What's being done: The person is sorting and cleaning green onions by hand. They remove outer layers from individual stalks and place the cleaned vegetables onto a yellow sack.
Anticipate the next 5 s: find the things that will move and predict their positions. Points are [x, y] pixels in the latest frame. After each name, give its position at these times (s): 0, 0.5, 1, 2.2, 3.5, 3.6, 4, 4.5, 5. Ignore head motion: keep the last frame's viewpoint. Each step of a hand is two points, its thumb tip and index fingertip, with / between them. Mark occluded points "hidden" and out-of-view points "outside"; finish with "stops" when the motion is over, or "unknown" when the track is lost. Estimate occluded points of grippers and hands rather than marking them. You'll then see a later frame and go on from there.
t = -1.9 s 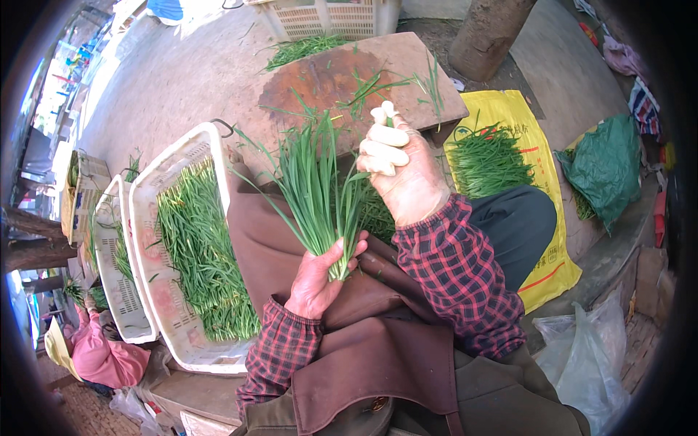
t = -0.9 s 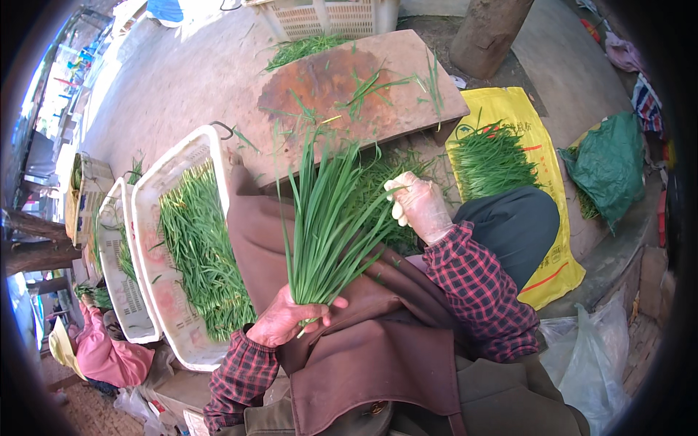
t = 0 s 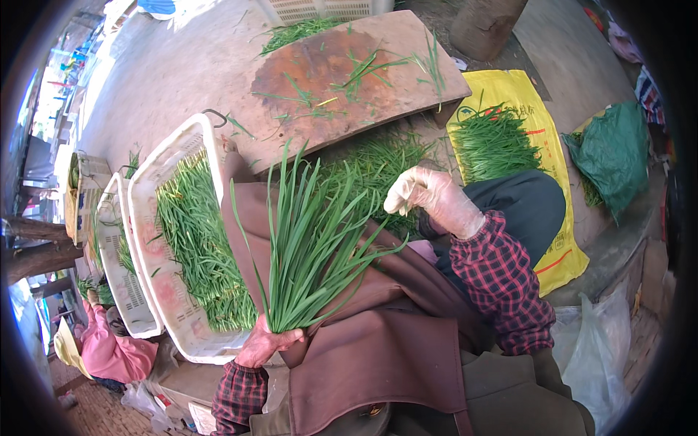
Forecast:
bunch of long leafy green onions: [305, 256] [311, 262] [316, 259] [312, 260] [304, 230] [304, 231] [288, 235] [293, 235] [304, 243]
left hand: [303, 333]/[299, 324] [299, 334]/[294, 329] [299, 336]/[295, 327] [296, 334]/[293, 327] [240, 290]/[241, 261] [240, 294]/[240, 267] [238, 296]/[238, 267] [241, 298]/[238, 265] [243, 295]/[246, 269]
right hand: [399, 188]/[394, 195] [396, 176]/[393, 188] [362, 186]/[366, 202] [388, 149]/[384, 156] [401, 168]/[392, 165] [394, 176]/[387, 173] [372, 219]/[371, 227] [345, 264]/[354, 253] [400, 172]/[391, 175]

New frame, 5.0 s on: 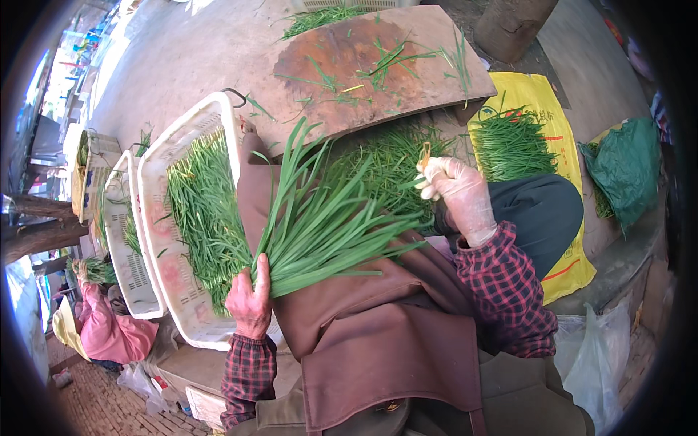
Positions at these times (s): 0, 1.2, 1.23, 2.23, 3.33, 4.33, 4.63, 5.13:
bunch of long leafy green onions: [322, 231] [335, 255] [335, 255] [332, 257] [339, 261] [233, 134] [308, 123] [361, 111]
left hand: [254, 281]/[260, 254] [271, 279]/[280, 261] [271, 279]/[280, 260] [261, 282]/[267, 266] [261, 282]/[273, 268] [256, 231]/[247, 217] [334, 205]/[333, 199] [396, 222]/[390, 206]
right hand: [428, 164]/[418, 167] [332, 213]/[332, 206] [333, 212]/[333, 205] [344, 213]/[345, 208] [404, 146]/[401, 150] [413, 160]/[412, 161] [375, 176]/[358, 164] [349, 185]/[363, 141]

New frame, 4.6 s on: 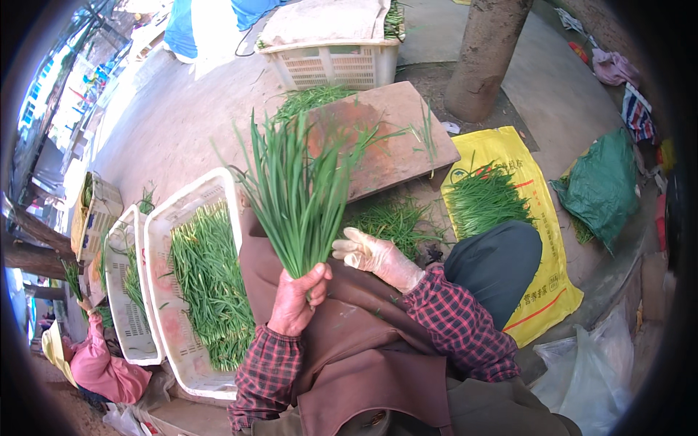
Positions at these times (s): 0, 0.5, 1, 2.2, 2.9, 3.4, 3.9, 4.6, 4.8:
bunch of long leafy green onions: [299, 202] [341, 190] [358, 191] [550, 242] [501, 262] [501, 270] [501, 270] hidden hidden
left hand: [320, 268]/[319, 263] [372, 280]/[367, 268] [378, 287]/[377, 265] [343, 234]/[340, 216] [322, 239]/[324, 230] [313, 239]/[315, 230] [305, 245]/[308, 234] [316, 251]/[313, 239] [308, 257]/[307, 246]
right hand: [352, 244]/[339, 235] [331, 252]/[342, 216] [350, 245]/[356, 223] [543, 236]/[543, 235] [485, 259]/[489, 266] [492, 287]/[491, 296] [463, 293]/[458, 298] [465, 296]/[466, 298] [470, 297]/[469, 299]

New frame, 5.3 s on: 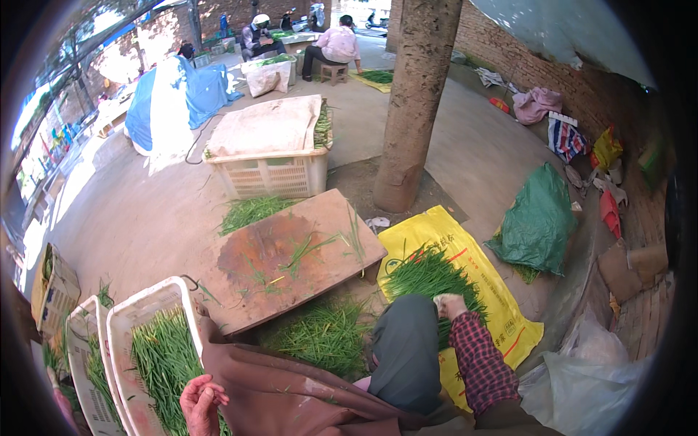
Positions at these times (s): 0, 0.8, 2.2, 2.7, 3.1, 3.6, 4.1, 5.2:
large bundle of untrimmed green onions: hidden hidden hidden hidden [188, 387] [190, 391] [191, 387] [267, 261]
left hand: [210, 389]/[208, 376] [240, 431]/[216, 418] [226, 410]/[187, 400] [235, 399]/[195, 390] [197, 408]/[191, 399] [186, 407]/[193, 407] [177, 403]/[183, 401] [263, 274]/[259, 265]
right hand: [439, 300]/[436, 301] [403, 259]/[402, 266] [396, 264]/[397, 271] [391, 267]/[392, 274] [328, 287]/[327, 288] [203, 385]/[221, 386] [203, 380]/[218, 390] [295, 263]/[295, 267]

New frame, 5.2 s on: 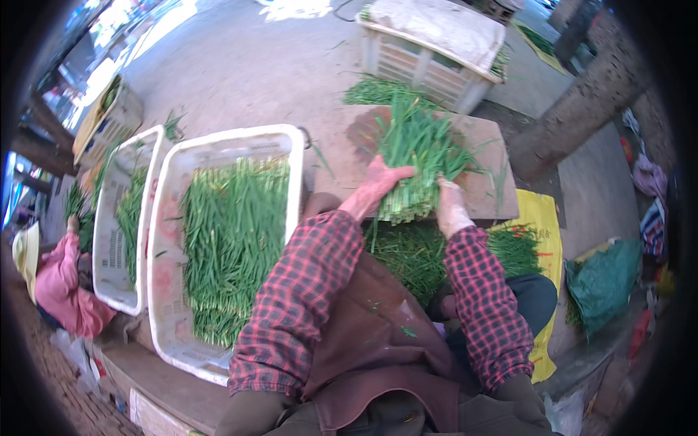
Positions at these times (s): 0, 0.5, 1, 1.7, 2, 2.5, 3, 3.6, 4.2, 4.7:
large bundle of untrimmed green onions: [417, 156] [425, 168] [418, 171] [425, 162] [424, 160] [418, 160] [414, 153] [412, 151] [385, 150] [382, 152]
handful of untrimmed green onions: hidden hidden hidden hidden hidden hidden hidden hidden [469, 164] [421, 152]
left hand: [416, 170]/[410, 157] [406, 174]/[370, 152] [381, 185]/[352, 156] [405, 212]/[411, 170] [402, 214]/[407, 173] [397, 214]/[401, 172] [407, 215]/[403, 169] [394, 199]/[399, 171] [383, 187]/[385, 162] [381, 193]/[386, 167]
right hand: [442, 174]/[434, 177] [427, 191]/[423, 193] [434, 206]/[444, 205] [407, 215]/[447, 188] [412, 214]/[442, 184] [427, 209]/[450, 186] [409, 215]/[446, 183] [434, 198]/[446, 183] [470, 196]/[474, 191] [409, 191]/[439, 173]

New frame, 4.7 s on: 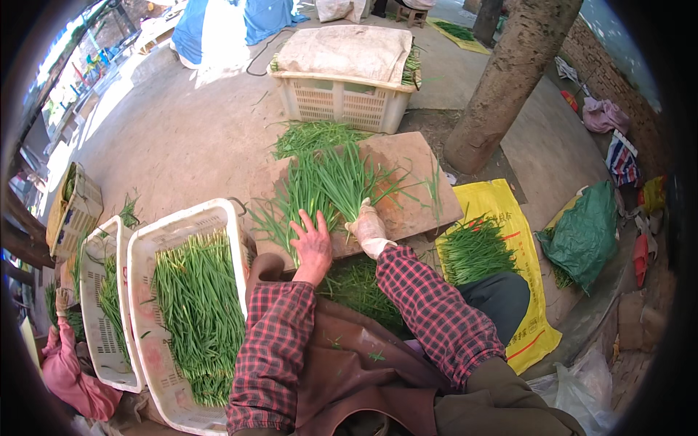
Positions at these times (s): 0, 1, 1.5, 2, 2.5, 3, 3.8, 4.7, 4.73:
large bundle of untrimmed green onions: [303, 202] [306, 199] [343, 209] stops
handful of untrimmed green onions: [348, 185] [399, 175] [391, 195] [384, 207] [376, 228] [409, 231] [389, 175] [315, 234] [314, 239]
left hand: [320, 237]/[317, 211] [318, 237]/[315, 212] [335, 234]/[321, 199] [390, 254]/[390, 257] [391, 256]/[388, 250] [408, 289]/[406, 276] [406, 190]/[390, 163] [286, 195]/[289, 187] [284, 199]/[287, 192]
right hand: [347, 225]/[372, 199] [409, 193]/[412, 196] [403, 224]/[413, 214] [392, 240]/[394, 241] [401, 274]/[405, 258] [408, 245]/[398, 227] [375, 202]/[377, 193] [394, 246]/[377, 243] [388, 249]/[371, 248]

